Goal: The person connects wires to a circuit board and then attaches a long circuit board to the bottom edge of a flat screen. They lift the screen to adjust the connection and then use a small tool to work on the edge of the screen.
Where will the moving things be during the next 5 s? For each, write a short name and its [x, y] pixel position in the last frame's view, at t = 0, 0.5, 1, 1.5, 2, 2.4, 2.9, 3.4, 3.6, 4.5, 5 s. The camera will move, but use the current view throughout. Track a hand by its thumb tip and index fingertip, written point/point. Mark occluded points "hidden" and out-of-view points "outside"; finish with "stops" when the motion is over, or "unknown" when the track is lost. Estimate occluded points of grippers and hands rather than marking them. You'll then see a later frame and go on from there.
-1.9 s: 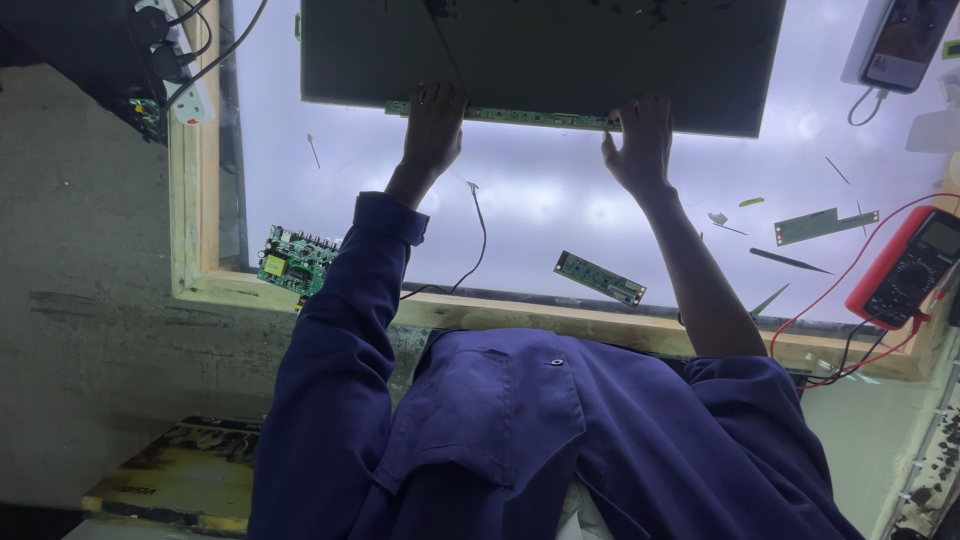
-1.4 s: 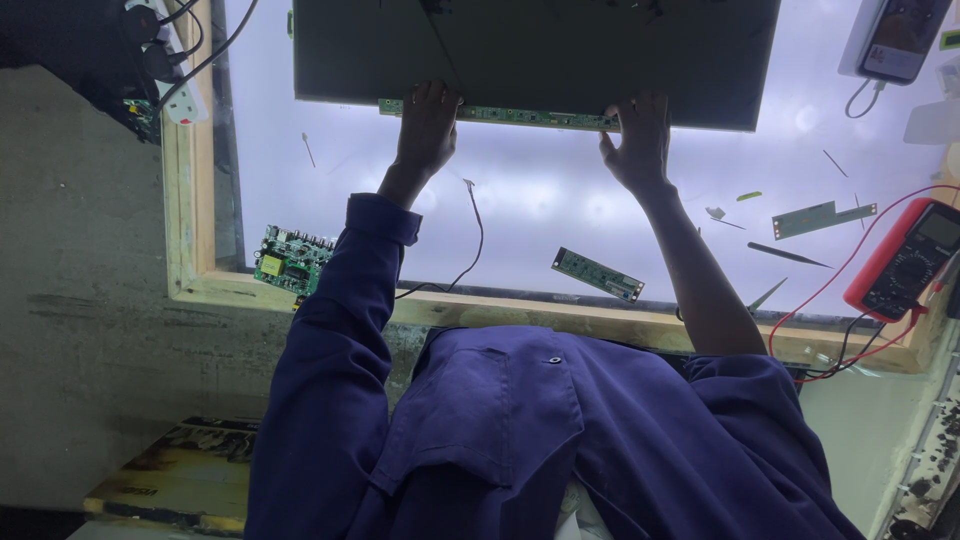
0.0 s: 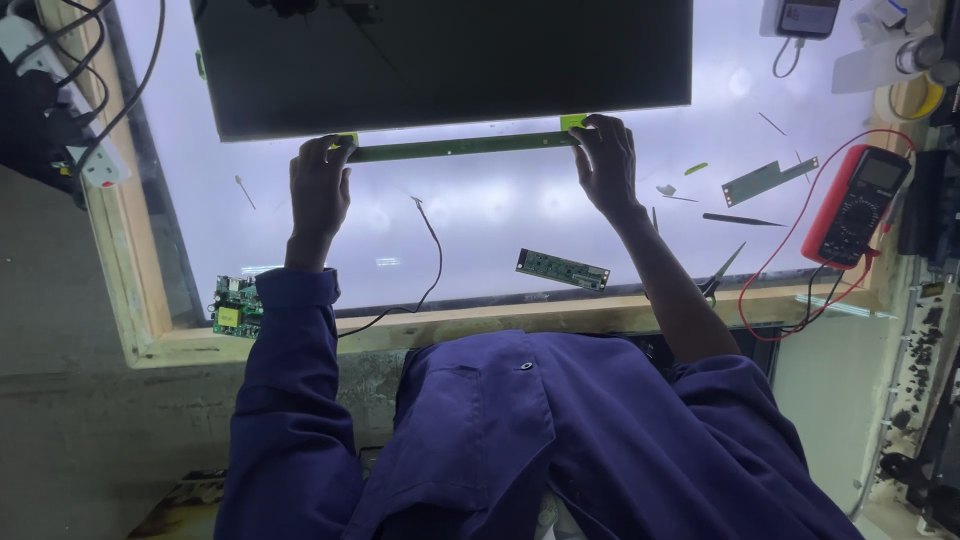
flat black screen panel: [447, 60] [471, 32] [467, 35] [461, 42] [461, 41] [456, 37] [457, 34] [454, 31] [452, 32] [501, 55] [219, 23]
long narrow green circuit board: [462, 147] [462, 147] [453, 134] [453, 120] [456, 118] [454, 119] [456, 114] [466, 115] [473, 117] [491, 150] [326, 107]
left hand: [344, 173]/[350, 148] [338, 163]/[346, 146] [331, 149]/[342, 134] [347, 138]/[346, 118] [359, 140]/[353, 119] [372, 134]/[358, 103] [377, 122]/[358, 90] [379, 123]/[359, 88] [384, 126]/[365, 91] [397, 183]/[378, 149] [237, 197]/[244, 207]
right hand: [576, 145]/[570, 131] [568, 143]/[562, 136] [571, 124]/[561, 122] [565, 113]/[560, 98] [559, 117]/[560, 102] [557, 110]/[568, 76] [558, 102]/[572, 66] [583, 110]/[597, 71] [589, 111]/[604, 72] [619, 150]/[628, 117] [441, 231]/[433, 213]

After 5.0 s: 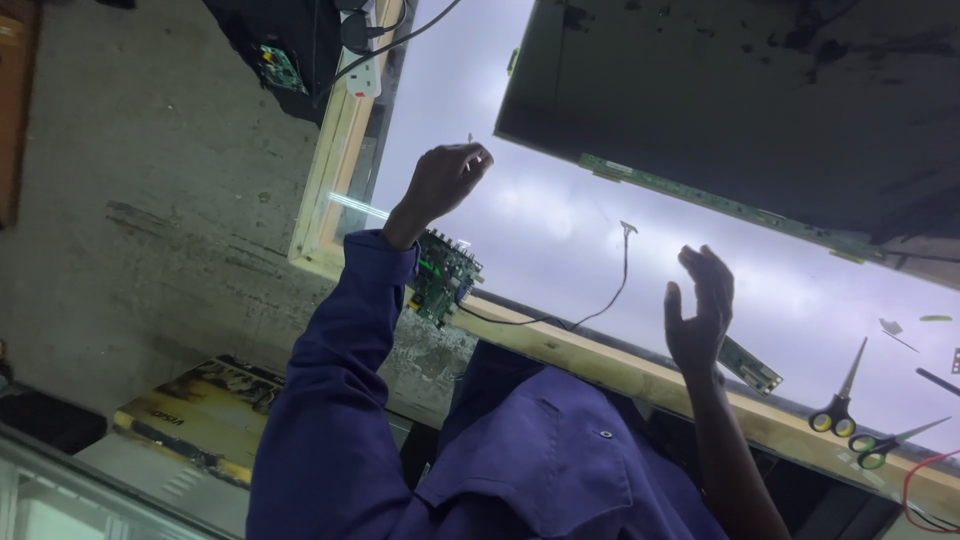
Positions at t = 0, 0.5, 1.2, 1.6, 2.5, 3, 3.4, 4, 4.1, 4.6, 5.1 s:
left hand: [487, 162]/[484, 172] [485, 30]/[488, 32] [504, 38]/[501, 41] [508, 42]/[502, 40] [483, 20]/[487, 24] [484, 20]/[488, 25] [490, 29]/[488, 26] [491, 46]/[480, 50] [492, 48]/[481, 52] stops
right hand: [678, 281]/[681, 260] [484, 99]/[476, 123] [482, 95]/[482, 118] [482, 97]/[483, 119] [502, 42]/[506, 38] [497, 46]/[507, 47] [500, 46]/[507, 50] [497, 42]/[503, 51] [495, 41]/[501, 52] [498, 47]/[501, 54] [493, 39]/[501, 53]

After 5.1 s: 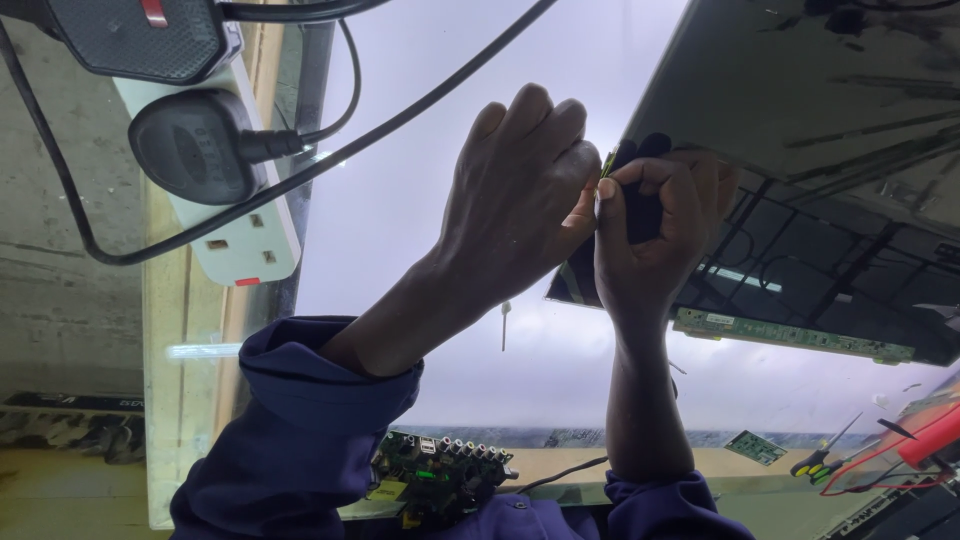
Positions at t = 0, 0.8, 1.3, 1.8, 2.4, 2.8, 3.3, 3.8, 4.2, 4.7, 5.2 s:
left hand: [589, 172]/[558, 191] [585, 165]/[566, 182] [602, 178]/[581, 181] [587, 172]/[567, 189] [593, 173]/[576, 190] [589, 166]/[577, 186] [613, 194]/[591, 181] [613, 187]/[593, 185] [594, 176]/[581, 192] [602, 169]/[577, 193] [610, 169]/[582, 188]

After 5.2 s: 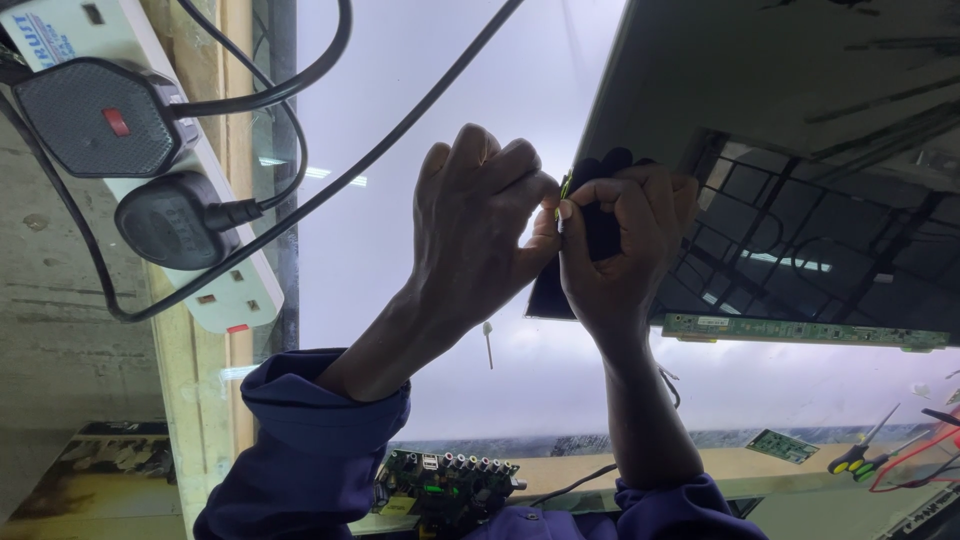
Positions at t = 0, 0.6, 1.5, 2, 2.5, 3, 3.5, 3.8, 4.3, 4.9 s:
left hand: [556, 192]/[534, 212] [544, 187]/[535, 204] [530, 180]/[528, 193] [523, 175]/[523, 188] [511, 168]/[517, 181] [570, 190]/[546, 186] [546, 174]/[537, 185] [542, 170]/[531, 180] [541, 168]/[533, 178] [533, 160]/[527, 173]

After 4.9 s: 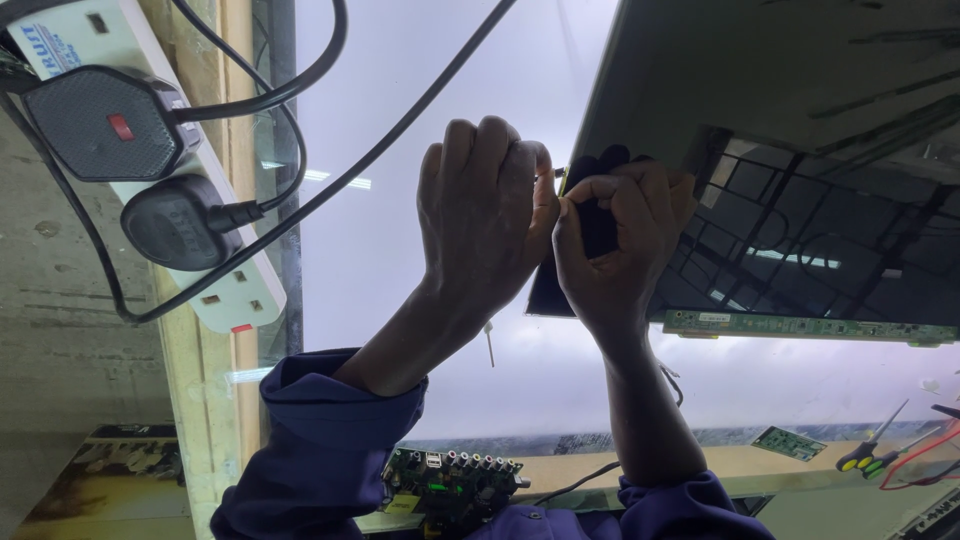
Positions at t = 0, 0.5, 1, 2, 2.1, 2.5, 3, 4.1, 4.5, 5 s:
small black strip: [555, 174] [541, 169] [555, 168] [562, 162] [561, 161] [564, 165] [550, 152] [546, 158] stops
left hand: [530, 157]/[524, 170] [525, 152]/[523, 162] [536, 159]/[533, 168] [549, 153]/[543, 169] [550, 153]/[542, 170] [551, 155]/[541, 173] [566, 178]/[557, 171] [573, 183]/[553, 172] stops
right hand: [568, 198]/[572, 207] [566, 197]/[570, 204] [580, 212]/[559, 204] [546, 254]/[543, 220] [544, 256]/[542, 221] [550, 256]/[544, 226] [556, 256]/[547, 238] [563, 256]/[551, 232] stops

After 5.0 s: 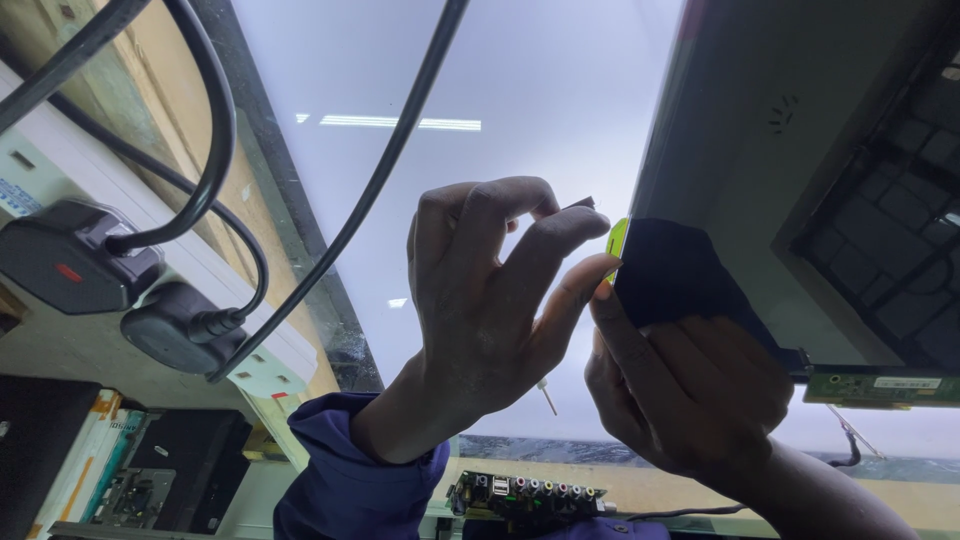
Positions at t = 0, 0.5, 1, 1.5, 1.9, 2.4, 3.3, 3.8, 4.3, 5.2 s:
left hand: [612, 254]/[588, 230] [614, 252]/[590, 231] [609, 244]/[614, 236] [610, 244]/[608, 234] [609, 246]/[609, 235] [609, 242]/[607, 234] stops

